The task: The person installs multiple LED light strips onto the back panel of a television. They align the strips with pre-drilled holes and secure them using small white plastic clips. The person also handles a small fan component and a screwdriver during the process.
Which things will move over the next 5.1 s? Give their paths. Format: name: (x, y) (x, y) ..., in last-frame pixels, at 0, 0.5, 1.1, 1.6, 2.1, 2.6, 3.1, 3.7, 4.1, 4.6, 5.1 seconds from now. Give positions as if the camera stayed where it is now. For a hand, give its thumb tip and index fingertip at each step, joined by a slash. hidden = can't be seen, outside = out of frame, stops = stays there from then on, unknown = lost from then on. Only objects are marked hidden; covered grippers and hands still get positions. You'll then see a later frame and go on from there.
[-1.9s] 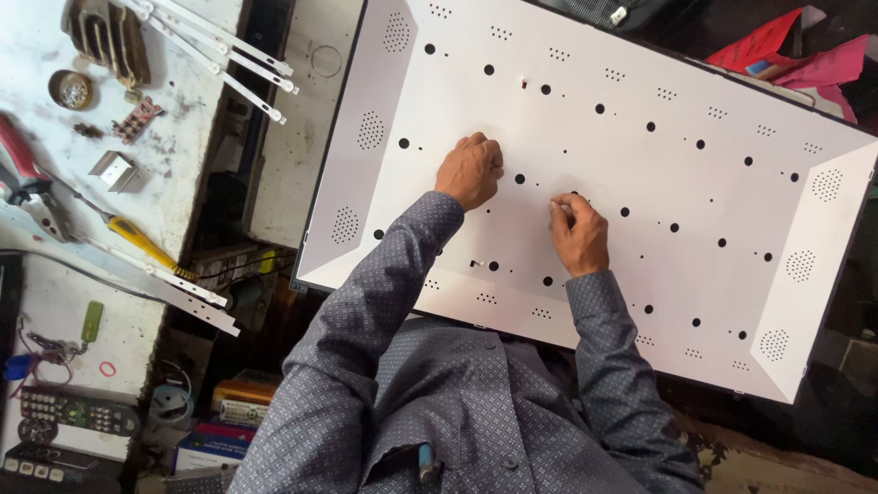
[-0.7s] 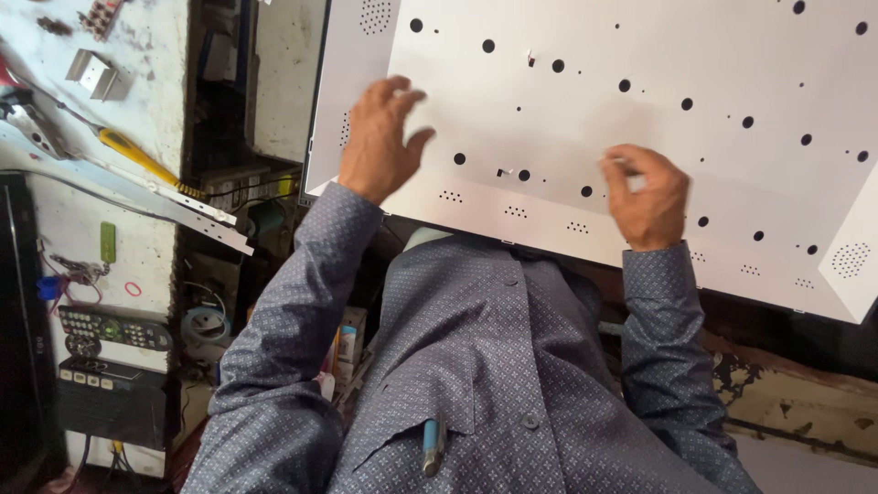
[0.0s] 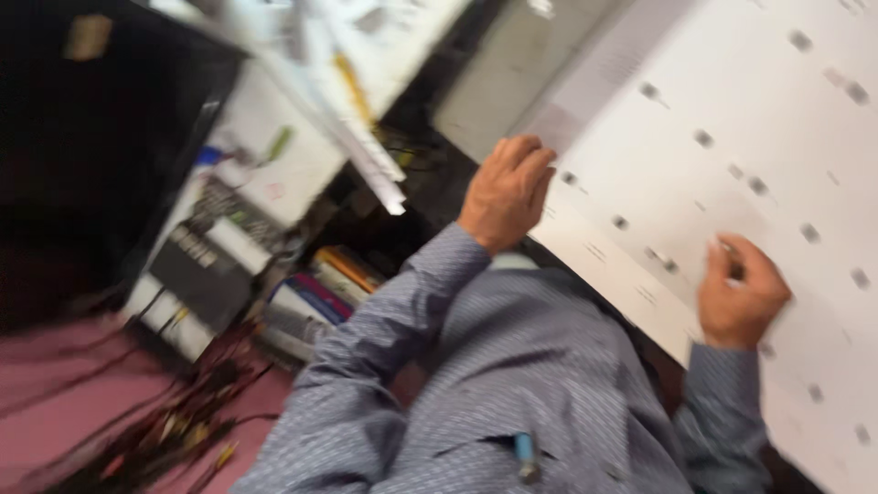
white LED strip with connector: outside outside outside outside (633, 159) (681, 251) (691, 269) (674, 272) outside (751, 300) (667, 282)
left hand: (549, 173)/(550, 156) (298, 133)/(290, 123) (380, 90)/(374, 73) outside (550, 57)/(578, 41) (567, 181)/(585, 169) (581, 207)/(600, 199) (593, 222)/(610, 207) (547, 186)/(562, 179) (605, 239)/(614, 223) (569, 199)/(574, 200)
right hand: (717, 249)/(721, 244) (439, 58)/(445, 51) outside (692, 177)/(682, 168) outside/(874, 408) outside (764, 320)/(768, 315) (673, 284)/(682, 271) outside (846, 359)/(830, 346) (737, 337)/(713, 337)

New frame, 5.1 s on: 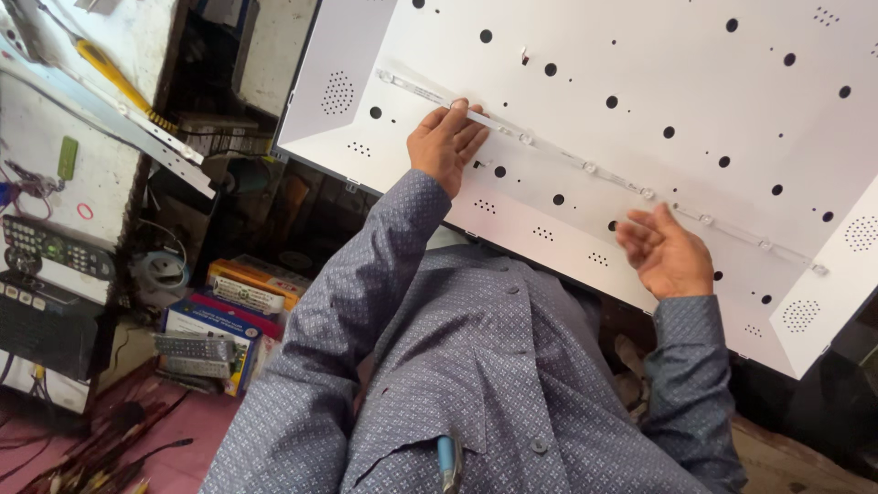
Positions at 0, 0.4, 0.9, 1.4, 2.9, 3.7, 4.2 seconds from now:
white LED strip with connector: (598, 172) (608, 173) (591, 170) (573, 178) (551, 177) stops
left hand: (459, 104)/(467, 104) (470, 110)/(476, 114) (476, 164)/(476, 146) (485, 152)/(483, 149) (491, 148)/(492, 144) stops
right hand: (666, 204)/(643, 211) (546, 160)/(550, 139) (520, 151)/(519, 131) (513, 159)/(514, 139) stops

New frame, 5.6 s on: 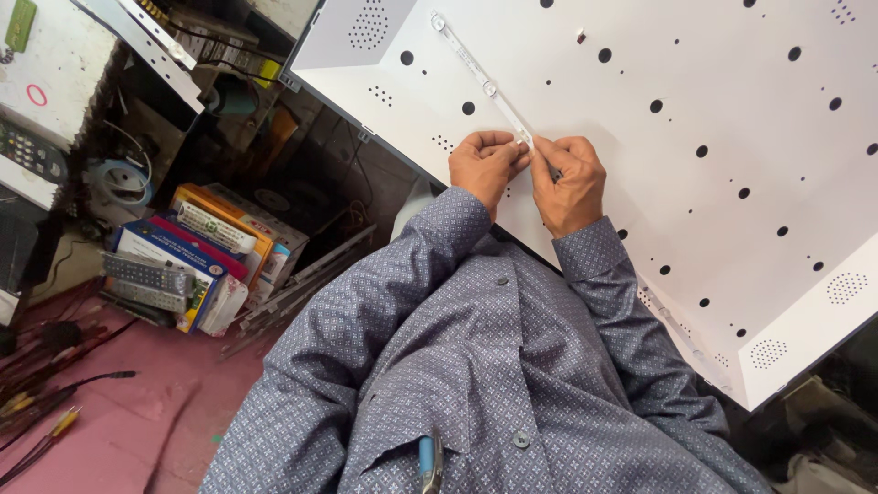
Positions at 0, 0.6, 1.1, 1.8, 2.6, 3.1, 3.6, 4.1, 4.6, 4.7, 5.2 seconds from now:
white LED strip with connector: (571, 195) (571, 193) (571, 194) (574, 195) (572, 201) (589, 191) (590, 202) (599, 207) (603, 211) (602, 212) (592, 216)
left hand: (515, 145)/(512, 139) (515, 146)/(515, 142) (514, 145)/(514, 140) (513, 143)/(501, 136) (516, 143)/(508, 140) (508, 142)/(508, 139) (505, 142)/(506, 146) (496, 149)/(499, 151) (478, 144)/(479, 141) (479, 146)/(480, 142) (473, 150)/(474, 144)
right hand: (536, 153)/(537, 137) (532, 152)/(530, 137) (530, 153)/(530, 138) (533, 154)/(530, 139) (532, 156)/(526, 142) (541, 155)/(538, 140) (541, 160)/(541, 147) (541, 169)/(544, 151) (543, 176)/(548, 155) (543, 178)/(549, 157) (539, 180)/(542, 163)

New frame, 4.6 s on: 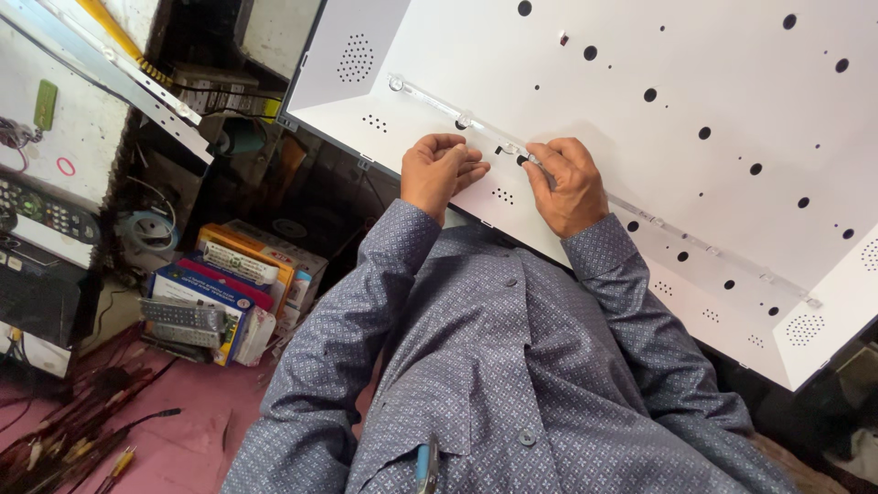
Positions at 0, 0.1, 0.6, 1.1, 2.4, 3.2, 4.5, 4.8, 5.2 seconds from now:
white LED strip with connector: (601, 193) (600, 195) (590, 200) (522, 147) hidden (603, 199) stops
white LED strip with red markings: (121, 62) (121, 62) (121, 62) (121, 62) outside (380, 94) (861, 214) outside (679, 199)
left hand: (460, 146)/(463, 143) (462, 148)/(464, 144) (456, 152)/(459, 147) (168, 131)/(160, 141) (220, 183)/(213, 163) (202, 65)/(281, 5) outside (567, 194)/(563, 212) (501, 168)/(505, 136)
right hand: (529, 168)/(531, 146) (529, 169)/(532, 148) (526, 173)/(526, 155) (474, 135)/(477, 116) (109, 89)/(117, 101) (649, 194)/(648, 180) (759, 233)/(734, 221) outside (718, 203)/(713, 193)

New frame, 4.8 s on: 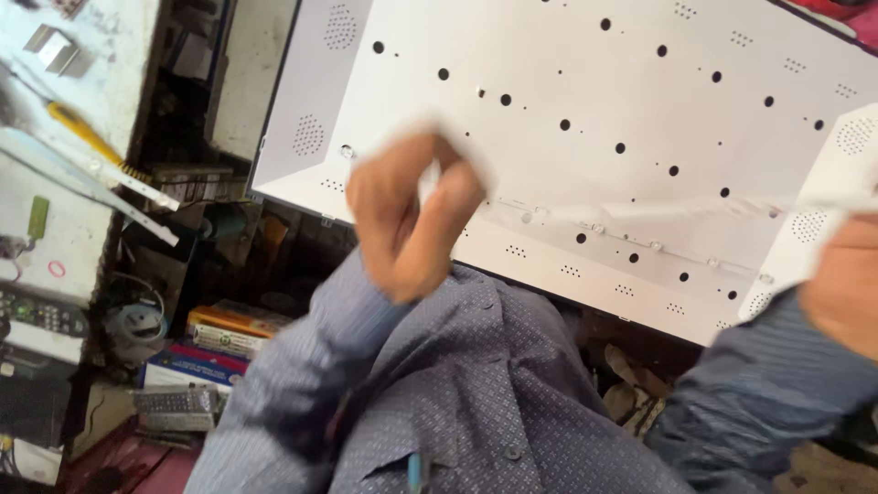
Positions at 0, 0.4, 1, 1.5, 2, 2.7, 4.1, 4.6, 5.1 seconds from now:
white LED strip with red markings: (782, 209) (621, 189) (568, 184) (568, 190) (570, 181) (564, 195) (582, 172) (573, 168) (566, 171)
left hand: (474, 183)/(485, 203) (459, 185)/(462, 158) (416, 139)/(425, 141) (420, 142)/(428, 146) (423, 129)/(431, 131) (373, 146)/(374, 142) (414, 173)/(417, 145) stops
right hand: (865, 189)/(848, 173) (665, 191)/(659, 183) (602, 194)/(599, 185) (612, 200)/(608, 194) (621, 198)/(614, 190) (600, 217)/(610, 210) (607, 194)/(607, 182) (585, 191)/(583, 171) (580, 197)/(581, 178)

